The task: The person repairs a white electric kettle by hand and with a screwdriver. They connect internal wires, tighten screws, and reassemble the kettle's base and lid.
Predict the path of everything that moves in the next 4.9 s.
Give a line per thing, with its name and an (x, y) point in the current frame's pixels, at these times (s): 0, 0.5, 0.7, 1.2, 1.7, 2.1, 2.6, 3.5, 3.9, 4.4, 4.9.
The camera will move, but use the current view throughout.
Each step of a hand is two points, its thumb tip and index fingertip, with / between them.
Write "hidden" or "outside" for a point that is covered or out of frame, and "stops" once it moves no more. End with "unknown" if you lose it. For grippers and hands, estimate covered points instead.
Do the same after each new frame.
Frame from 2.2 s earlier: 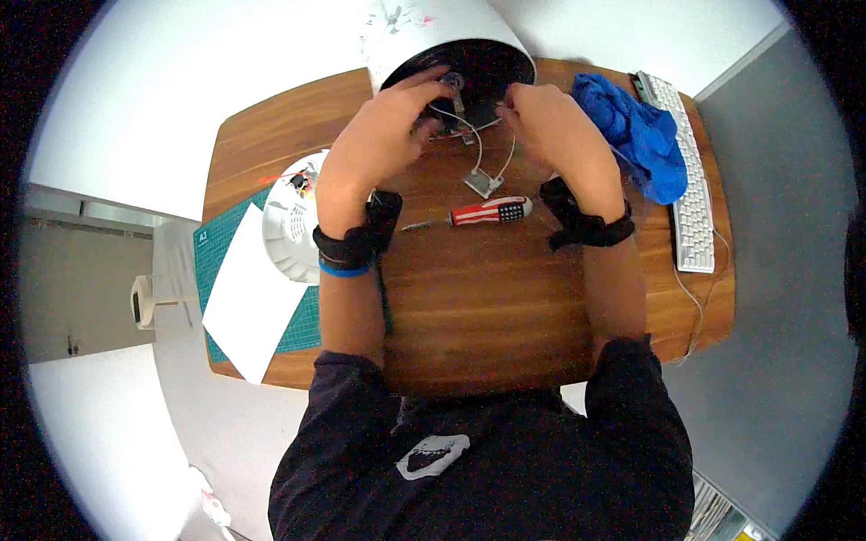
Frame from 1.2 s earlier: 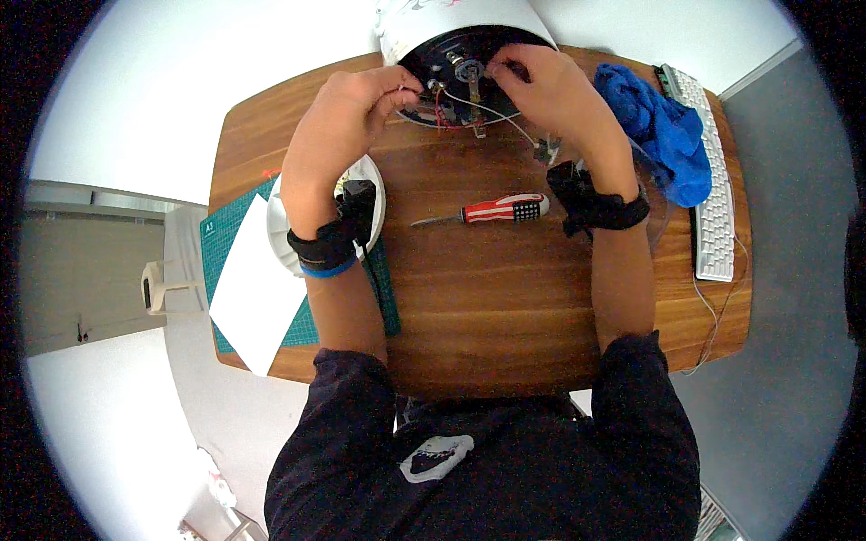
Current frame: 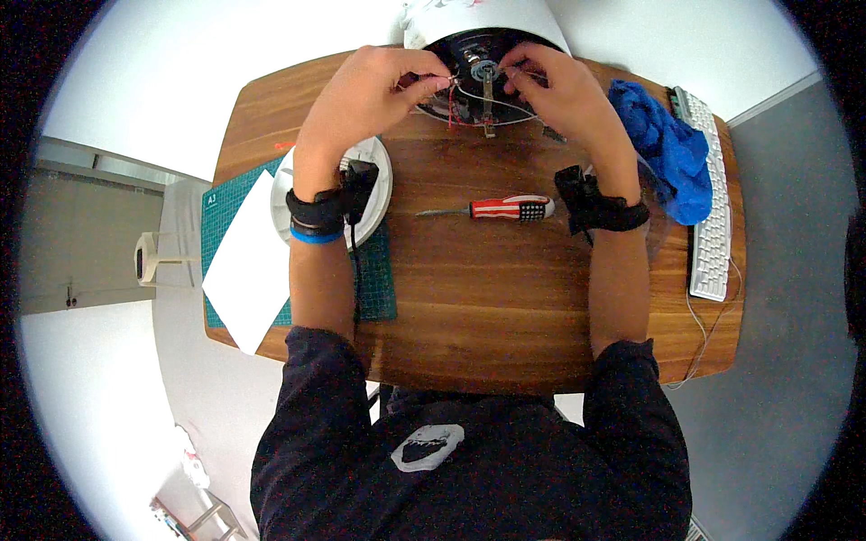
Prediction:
small metal component with two white wires: (552, 131) (515, 109) (514, 109) (510, 113) (514, 117) (514, 117) (530, 141) (529, 149) (535, 145) (532, 148) (525, 150)
thin red kettle wire: (451, 103) (447, 102) (448, 103) (443, 108) (442, 110) (440, 111) (439, 111) (442, 116) (461, 119) stops
left hand: (440, 84)/(443, 74) (443, 82)/(449, 73) (445, 78)/(446, 71) (453, 64)/(449, 61) (455, 75)/(461, 64) (449, 77)/(460, 67) (450, 83)/(453, 78) (446, 88)/(449, 80) (459, 103)/(452, 93) (465, 99)/(457, 97) (453, 96)/(450, 93)
right hand: (510, 73)/(505, 63) (503, 80)/(503, 71) (499, 80)/(496, 70) (484, 67)/(486, 58) (485, 73)/(481, 68) (479, 79)/(479, 70) (478, 79)/(475, 69) (469, 83)/(472, 72) (517, 104)/(528, 98) (616, 186)/(610, 170) (612, 186)/(609, 177)

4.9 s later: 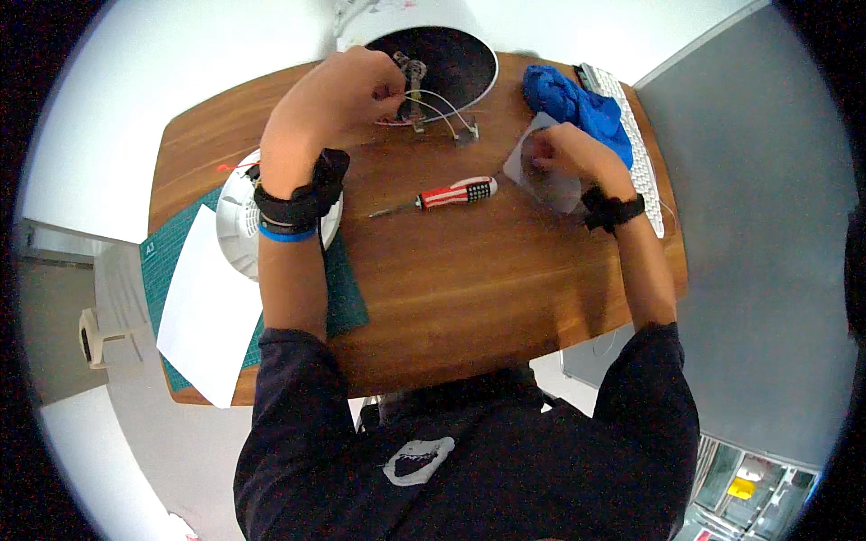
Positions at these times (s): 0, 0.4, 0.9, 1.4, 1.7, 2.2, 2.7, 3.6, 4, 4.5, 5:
right hand: (540, 160)/(535, 153) (553, 157)/(558, 147) (453, 88)/(447, 80) (400, 91)/(395, 83) (402, 89)/(397, 81) (401, 93)/(398, 85) (403, 97)/(403, 87) (402, 91)/(403, 80) (402, 89)/(394, 83) (400, 88)/(391, 83) (395, 86)/(391, 84)

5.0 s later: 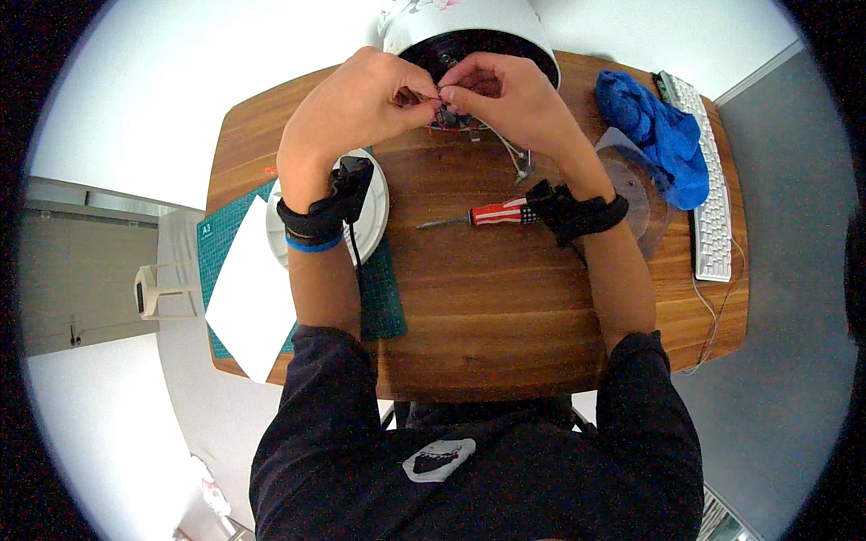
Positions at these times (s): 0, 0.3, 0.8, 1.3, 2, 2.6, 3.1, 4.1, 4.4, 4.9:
left hand: (429, 108)/(431, 97) (430, 106)/(433, 99) (440, 98)/(435, 89) (437, 91)/(426, 80) (431, 83)/(429, 67) (428, 86)/(423, 67) (432, 91)/(429, 72) (426, 92)/(427, 80) (423, 93)/(425, 85) (414, 94)/(418, 85)
right hand: (444, 93)/(443, 89) (446, 95)/(442, 91) (452, 90)/(447, 82) (449, 85)/(451, 73) (443, 92)/(444, 80) (446, 88)/(442, 75) (448, 91)/(446, 78) (443, 90)/(438, 87) stops

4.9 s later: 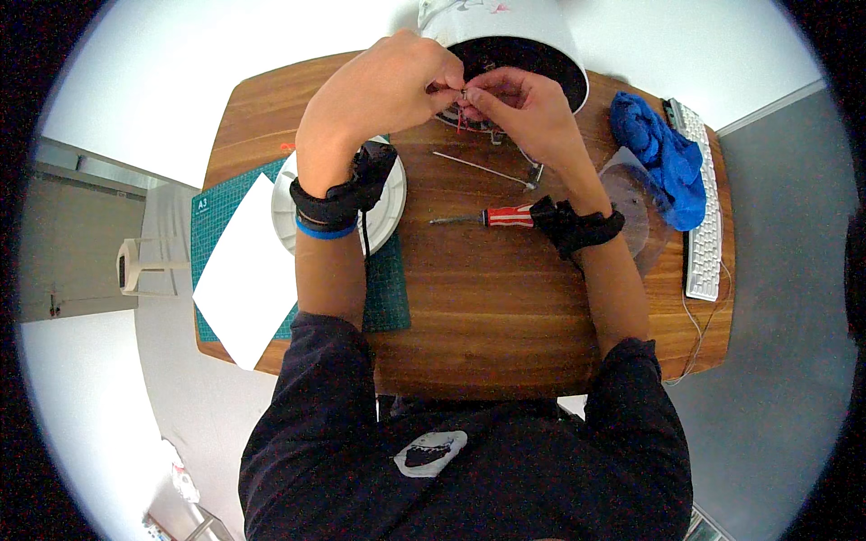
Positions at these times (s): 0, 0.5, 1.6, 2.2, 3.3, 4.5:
small metal component with two white wires: (533, 177) hidden (506, 105) (510, 98) (539, 166) (536, 169)
thin red kettle wire: (460, 118) (459, 98) (459, 107) (456, 111) (453, 119) (453, 118)
left hand: (450, 91)/(454, 82) (435, 83)/(440, 74) (442, 86)/(449, 81) (452, 89)/(456, 82) (456, 96)/(462, 91) (471, 91)/(471, 83)
right hand: (470, 92)/(465, 90) (453, 150)/(462, 138) (469, 104)/(473, 90) (477, 97)/(480, 91) (477, 97)/(478, 88) (480, 93)/(486, 85)

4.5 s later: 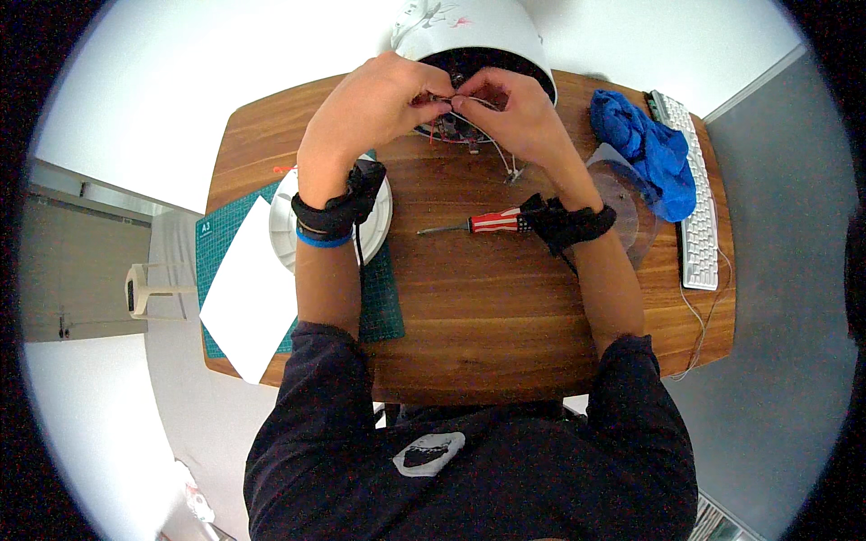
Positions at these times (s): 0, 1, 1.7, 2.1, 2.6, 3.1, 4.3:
flag-patterned screwdriver: (492, 222) (492, 222) (492, 222) (492, 222) (492, 222) (492, 222) (529, 160)
small metal component with two white wires: (514, 173) (501, 142) (496, 137) (497, 134) (503, 135) (499, 135) (525, 141)
thin red kettle wire: (432, 131) (440, 129) (456, 133) stops
left hand: (443, 104)/(443, 96) (446, 87)/(415, 40) (455, 85)/(427, 22) (451, 80)/(429, 26) (457, 76)/(429, 24) (456, 75)/(429, 26) (463, 76)/(435, 28)
right hand: (454, 105)/(460, 96) (473, 83)/(470, 70) (466, 79)/(471, 69) (468, 79)/(474, 69) (470, 79)/(480, 71) (474, 79)/(480, 72) (533, 178)/(538, 157)

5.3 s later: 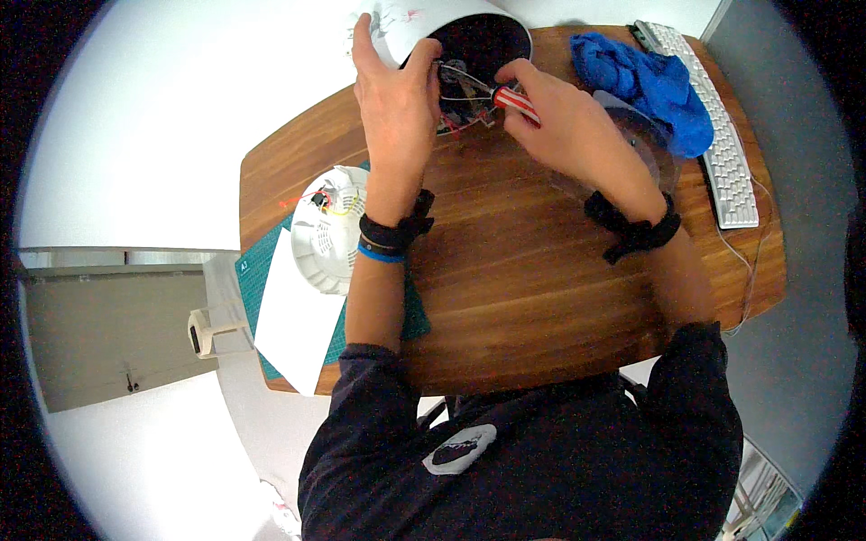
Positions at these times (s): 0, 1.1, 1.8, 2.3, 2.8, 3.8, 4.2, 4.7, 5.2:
left hand: (430, 66)/(429, 44) (426, 72)/(424, 58) (429, 77)/(423, 61) (430, 74)/(421, 60) (429, 75)/(423, 60) (435, 75)/(430, 55) (435, 72)/(427, 55) (435, 73)/(424, 57) (435, 81)/(412, 85)

